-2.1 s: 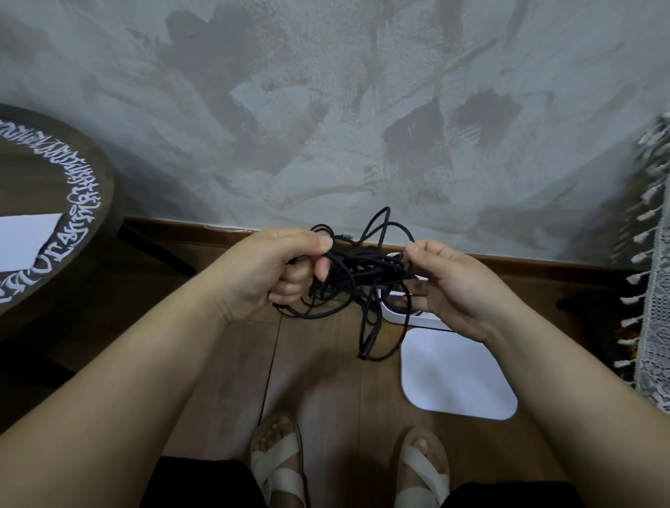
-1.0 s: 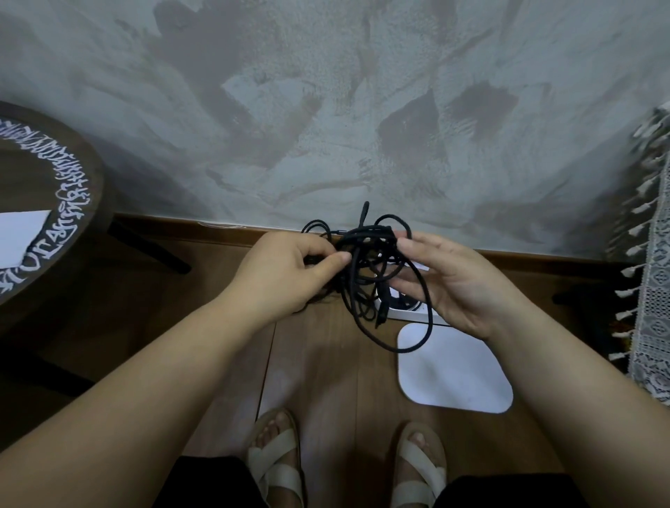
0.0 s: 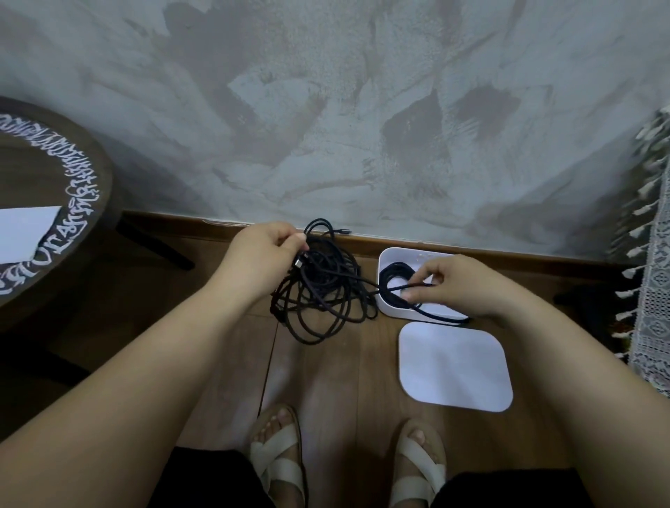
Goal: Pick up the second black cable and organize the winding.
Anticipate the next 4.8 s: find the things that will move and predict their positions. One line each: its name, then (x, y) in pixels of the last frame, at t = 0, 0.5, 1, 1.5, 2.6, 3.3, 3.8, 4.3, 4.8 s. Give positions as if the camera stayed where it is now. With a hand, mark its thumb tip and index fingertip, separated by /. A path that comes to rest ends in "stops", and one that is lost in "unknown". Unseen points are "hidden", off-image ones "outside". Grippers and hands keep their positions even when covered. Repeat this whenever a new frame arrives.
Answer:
black USB cable: (330, 291) (334, 277) (316, 269) (337, 302) (348, 333) (358, 376) (355, 374) (354, 357) (357, 375)
left hand: (299, 226)/(307, 245) (294, 232)/(301, 245) (273, 229)/(281, 247) (306, 262)/(295, 278) (345, 324)/(321, 313) (370, 323)/(373, 314) (358, 236)/(366, 266) (270, 166)/(303, 174) (366, 248)/(360, 273)
right hand: (400, 290)/(412, 297) (433, 230)/(428, 230) (437, 229)/(423, 231) (420, 247)/(412, 267) (436, 224)/(413, 220) (399, 227)/(396, 243) (416, 229)/(416, 243) (384, 254)/(388, 271) (313, 303)/(320, 304)

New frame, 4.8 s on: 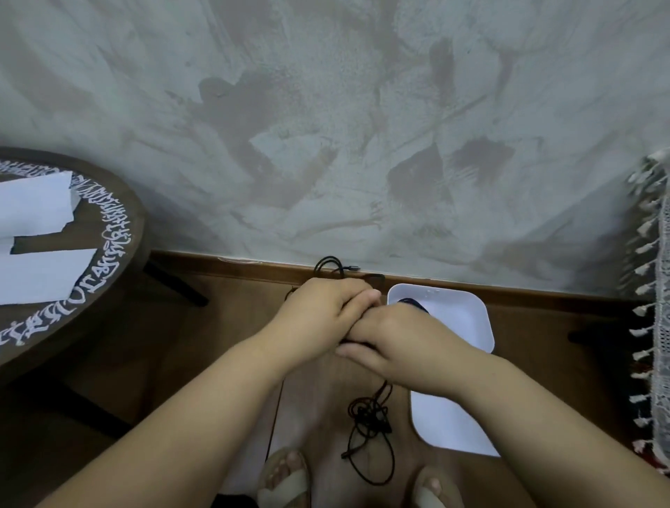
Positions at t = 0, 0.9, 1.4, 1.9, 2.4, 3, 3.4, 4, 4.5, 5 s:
black USB cable: (370, 414) (347, 344) (408, 397) (379, 333) (351, 322) (346, 325) (362, 332) (366, 312) (363, 308) (364, 304)
left hand: (375, 289)/(371, 312) (263, 210)/(274, 230) (368, 288)/(358, 312) (368, 258)/(355, 293) (327, 227)/(319, 264) (270, 205)/(274, 242) (345, 266)/(350, 308) (353, 302)/(340, 311) (354, 306)/(340, 306) (345, 299)/(339, 302)
right hand: (327, 341)/(333, 342) (364, 352)/(381, 370) (338, 342)/(350, 353) (364, 305)/(357, 293) (370, 343)/(367, 327) (356, 322)/(359, 332) (365, 302)/(367, 317) (379, 321)/(380, 292) (376, 316)/(383, 284) (397, 294)/(396, 274)

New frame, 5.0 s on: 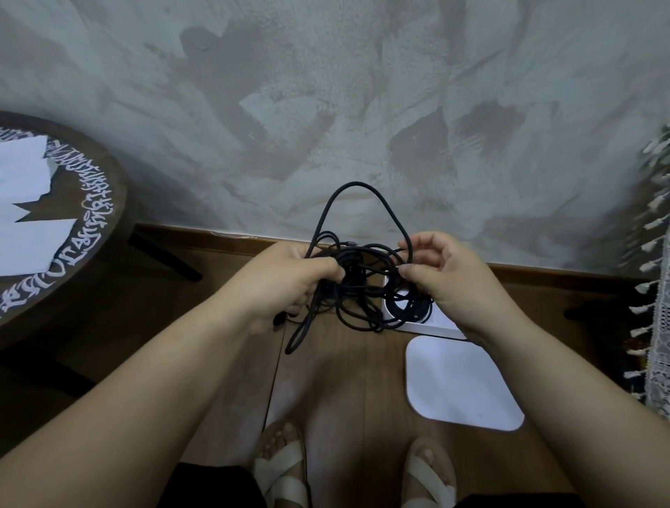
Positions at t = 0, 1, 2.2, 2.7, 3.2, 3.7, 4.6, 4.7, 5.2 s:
black USB cable: (361, 278) (353, 266) (391, 321) (392, 322) (372, 300) (365, 280) (361, 321) (367, 320) (355, 297)
left hand: (341, 273)/(335, 275) (336, 248)/(332, 258) (346, 310)/(336, 329) (389, 264)/(394, 322) (360, 235)/(348, 274) (335, 222)/(339, 262) (304, 188)/(317, 220) (317, 186)/(324, 223) (330, 167)/(343, 210)
right hand: (396, 268)/(396, 246) (384, 267)/(386, 246) (402, 301)/(391, 296) (381, 264)/(384, 266) (427, 248)/(413, 268) (408, 276)/(396, 278) (403, 338)/(393, 353) (414, 335)/(403, 364) (365, 321)/(361, 336)

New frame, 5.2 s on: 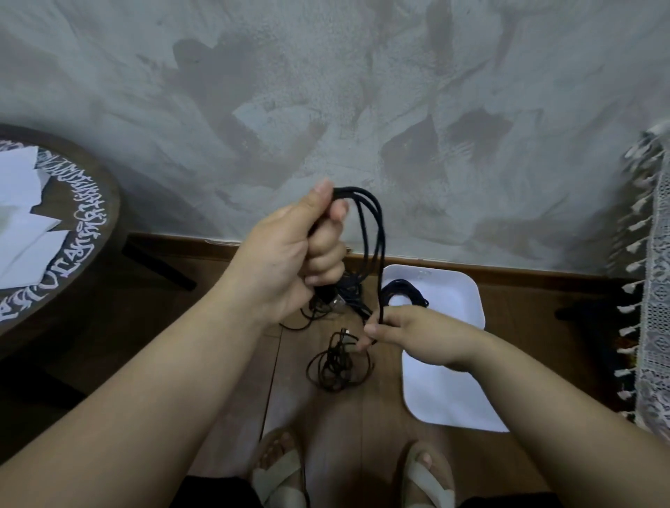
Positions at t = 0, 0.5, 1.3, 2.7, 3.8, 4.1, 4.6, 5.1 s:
black USB cable: (351, 304) (336, 367) (372, 326) (377, 322) (322, 306) (351, 310) (348, 277) (383, 271)
left hand: (324, 178)/(338, 219) (252, 210)/(265, 225) (367, 241)/(353, 281) (383, 261)/(362, 295) (306, 208)/(299, 239) (291, 211)/(282, 240) (267, 234)/(256, 256) (326, 286)/(299, 296)
right hand: (361, 327)/(357, 341) (381, 300)/(367, 299) (373, 262)/(364, 272) (362, 281)/(379, 276) (354, 293)/(353, 297) (375, 263)/(373, 268) (392, 251)/(389, 254) (451, 231)/(435, 236)

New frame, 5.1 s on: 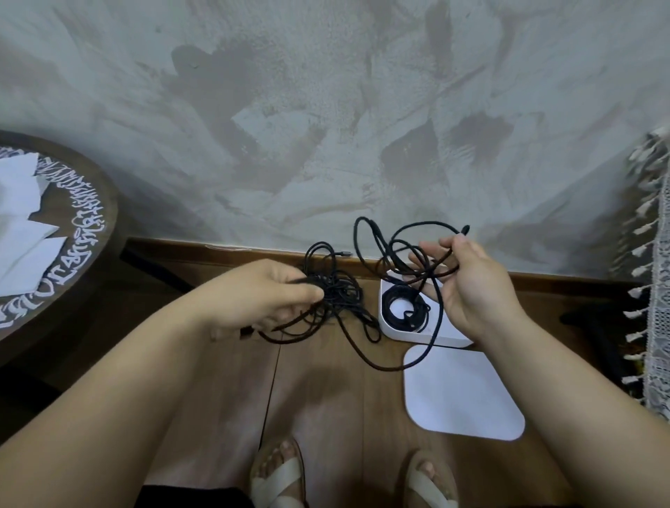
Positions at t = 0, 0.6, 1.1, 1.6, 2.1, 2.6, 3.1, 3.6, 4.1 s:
black USB cable: (382, 278) (337, 302) (346, 318) (342, 319) (379, 341) (329, 303) (323, 305) (322, 300) (318, 277)
left hand: (324, 294)/(296, 304) (330, 226)/(315, 259) (252, 214)/(259, 233) (337, 251)/(337, 277) (370, 271)/(348, 301) (339, 236)/(321, 268) (289, 216)/(278, 249) (304, 221)/(291, 253) (289, 191)/(285, 230)
right hand: (452, 237)/(436, 242) (363, 295)/(350, 294) (366, 330)/(364, 347) (327, 338)/(332, 345) (353, 291)/(371, 290) (333, 322)/(337, 303) (372, 276)/(361, 285) (378, 264)/(374, 301) (333, 289)/(319, 304)

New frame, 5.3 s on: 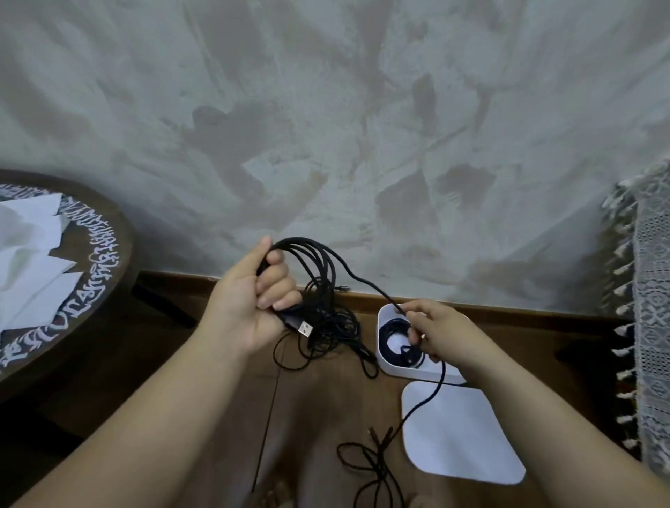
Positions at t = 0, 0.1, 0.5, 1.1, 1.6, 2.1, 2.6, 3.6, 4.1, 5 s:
black USB cable: (319, 283) (304, 283) (288, 309) (361, 358) (357, 349) (365, 353) (316, 305) (368, 362) (342, 321) (319, 333)
left hand: (269, 232)/(272, 259) (251, 237)/(255, 258) (255, 250)/(267, 266) (365, 283)/(364, 327) (385, 329)/(376, 326) (363, 289)/(368, 329) (271, 247)/(286, 261) (366, 296)/(357, 334) (320, 253)/(318, 294) (281, 267)/(289, 290)
right hand: (410, 310)/(393, 314) (397, 315)/(386, 321) (338, 380)/(363, 391) (368, 302)/(359, 292) (359, 308)/(376, 324) (380, 279)/(379, 315) (366, 368)/(372, 375) (368, 310)/(375, 312) (356, 343)/(348, 348) (345, 338)/(346, 343)

